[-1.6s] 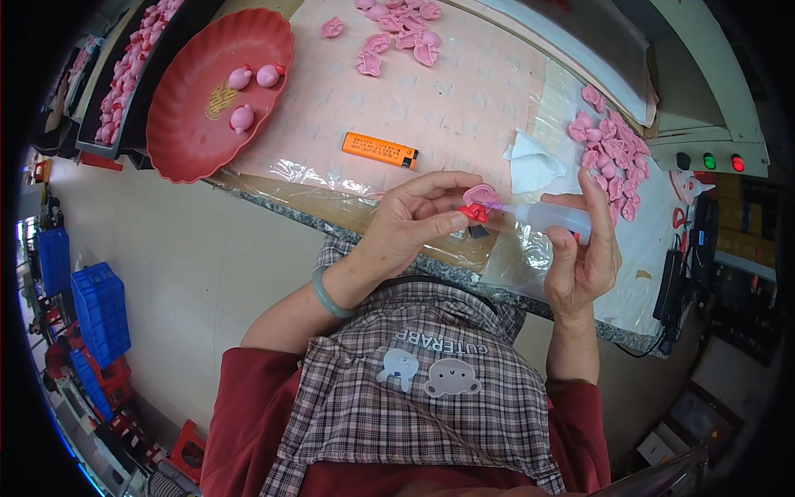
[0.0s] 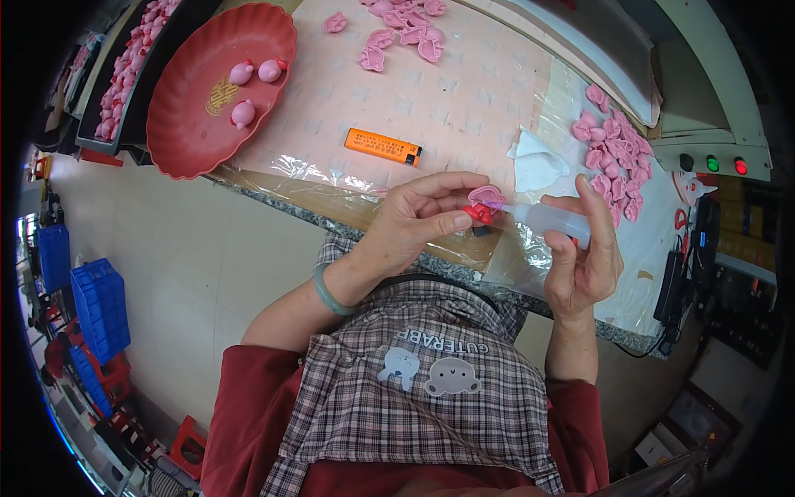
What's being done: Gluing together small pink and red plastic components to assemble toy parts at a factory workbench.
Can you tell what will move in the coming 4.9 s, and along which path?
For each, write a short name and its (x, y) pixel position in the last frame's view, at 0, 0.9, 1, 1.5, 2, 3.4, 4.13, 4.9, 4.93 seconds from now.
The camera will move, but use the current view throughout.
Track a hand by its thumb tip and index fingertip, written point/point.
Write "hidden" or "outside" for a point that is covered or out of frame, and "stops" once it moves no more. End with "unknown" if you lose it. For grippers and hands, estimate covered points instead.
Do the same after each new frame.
glue bottle with purple nozzle: (550, 220) (550, 218) (550, 217) (554, 217) (554, 224) (559, 226) (554, 228) (566, 215) (565, 215)
right hand: (538, 232)/(577, 178) (538, 226)/(577, 176) (539, 225)/(578, 177) (544, 225)/(586, 181) (536, 237)/(581, 192) (548, 236)/(593, 196) (542, 237)/(580, 196) (559, 213)/(589, 175) (559, 213)/(591, 175)

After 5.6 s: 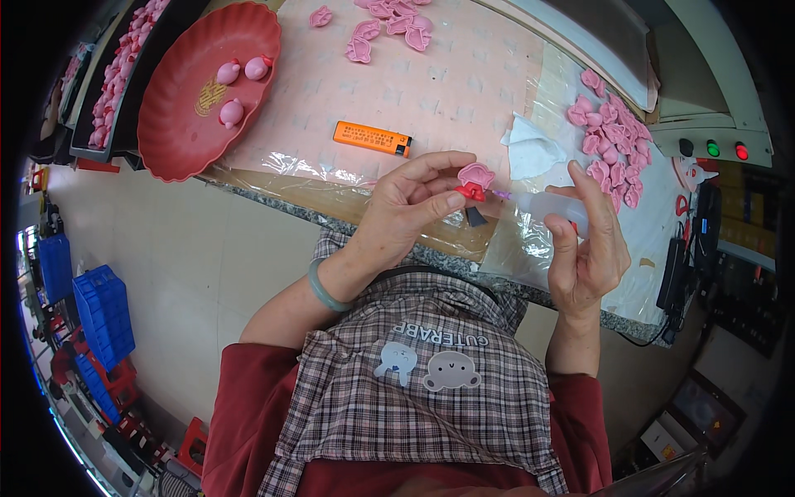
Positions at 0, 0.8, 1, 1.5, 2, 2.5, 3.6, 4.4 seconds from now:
pink toy half-shell with red feet: (475, 181) (475, 182) (475, 182) (478, 189) (475, 190) (475, 194) (481, 203) (482, 219)
glue bottle with purple nozzle: (553, 209) (548, 210) (565, 206) (488, 112) (477, 111) stops
pink plastic half-shell: (576, 116) (576, 116) (576, 116) (576, 116) (583, 118) (556, 138) (521, 206) (493, 214)
right hand: (543, 208)/(575, 162) (543, 214)/(573, 167) (562, 206)/(587, 163) (488, 128)/(492, 97) (581, 123)/(589, 112) (565, 137)/(567, 140) (521, 223)/(530, 190) (499, 228)/(501, 205)

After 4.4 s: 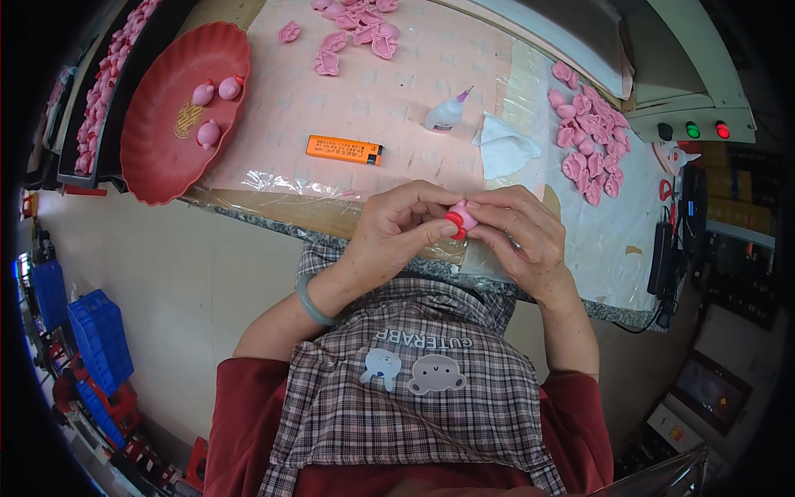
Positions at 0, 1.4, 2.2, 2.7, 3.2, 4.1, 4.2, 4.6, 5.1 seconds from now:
pink toy half-shell with red feet: (457, 221) (436, 185) (447, 205) (447, 199) (451, 218) (451, 212) (451, 208) stops
pink plastic half-shell: (467, 215) (446, 190) (458, 212) (459, 206) (462, 223) (462, 218) stops
left hand: (449, 227)/(456, 198) (435, 207)/(437, 164) (443, 224)/(450, 191) (442, 219)/(442, 186) (447, 233)/(452, 204) (444, 231)/(447, 198) (444, 230)/(447, 196) (443, 232)/(453, 193) (439, 229)/(452, 191)
right hand: (475, 228)/(474, 206) (455, 215)/(460, 173) (463, 223)/(468, 196) (460, 219)/(468, 194) (462, 233)/(468, 205) (461, 228)/(468, 199) (464, 227)/(467, 198) (465, 227)/(471, 200) (466, 224)/(474, 199)

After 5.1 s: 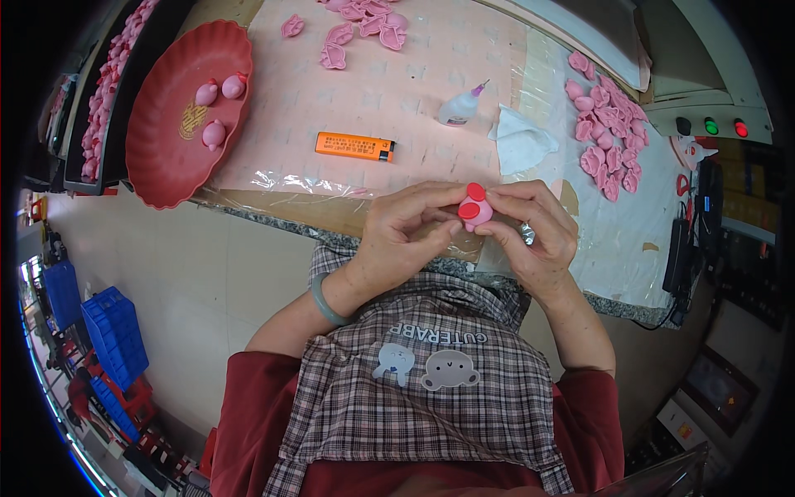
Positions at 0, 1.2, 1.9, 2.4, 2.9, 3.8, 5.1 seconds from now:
pink toy half-shell with red feet: (472, 204) (472, 205) (471, 207) (471, 213) (472, 234) (468, 209) (451, 195)
pink plastic half-shell: (482, 211) (481, 212) (481, 213) (482, 219) (482, 235) (479, 216) (462, 201)
left hand: (455, 227)/(468, 188) (461, 226)/(468, 193) (460, 228)/(469, 192) (459, 230)/(472, 197) (461, 240)/(473, 213) (462, 228)/(469, 194) (461, 224)/(457, 164)
right hand: (482, 222)/(491, 196) (479, 221)/(489, 199) (478, 224)/(490, 200) (477, 230)/(489, 205) (471, 247)/(487, 224) (474, 225)/(487, 200) (514, 193)/(513, 164)

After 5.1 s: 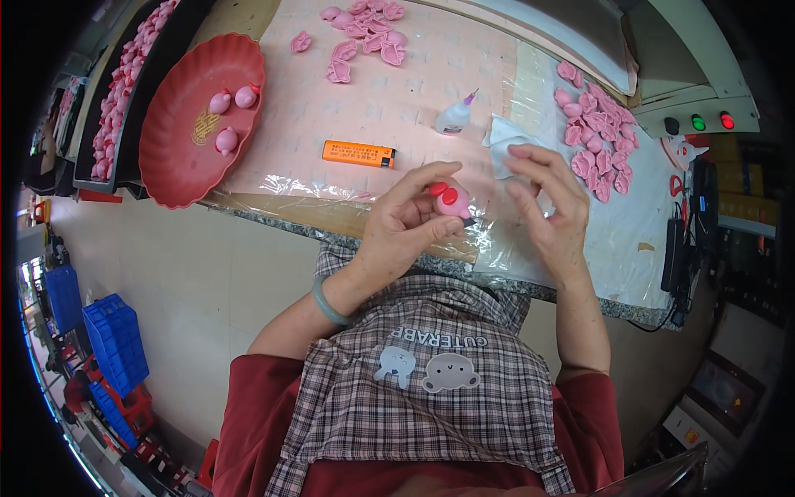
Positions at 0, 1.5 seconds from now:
white tissue: (509, 143) (464, 185)
left hand: (458, 223)/(453, 169) (458, 229)/(455, 202)
right hand: (507, 194)/(504, 167) (472, 211)/(478, 209)

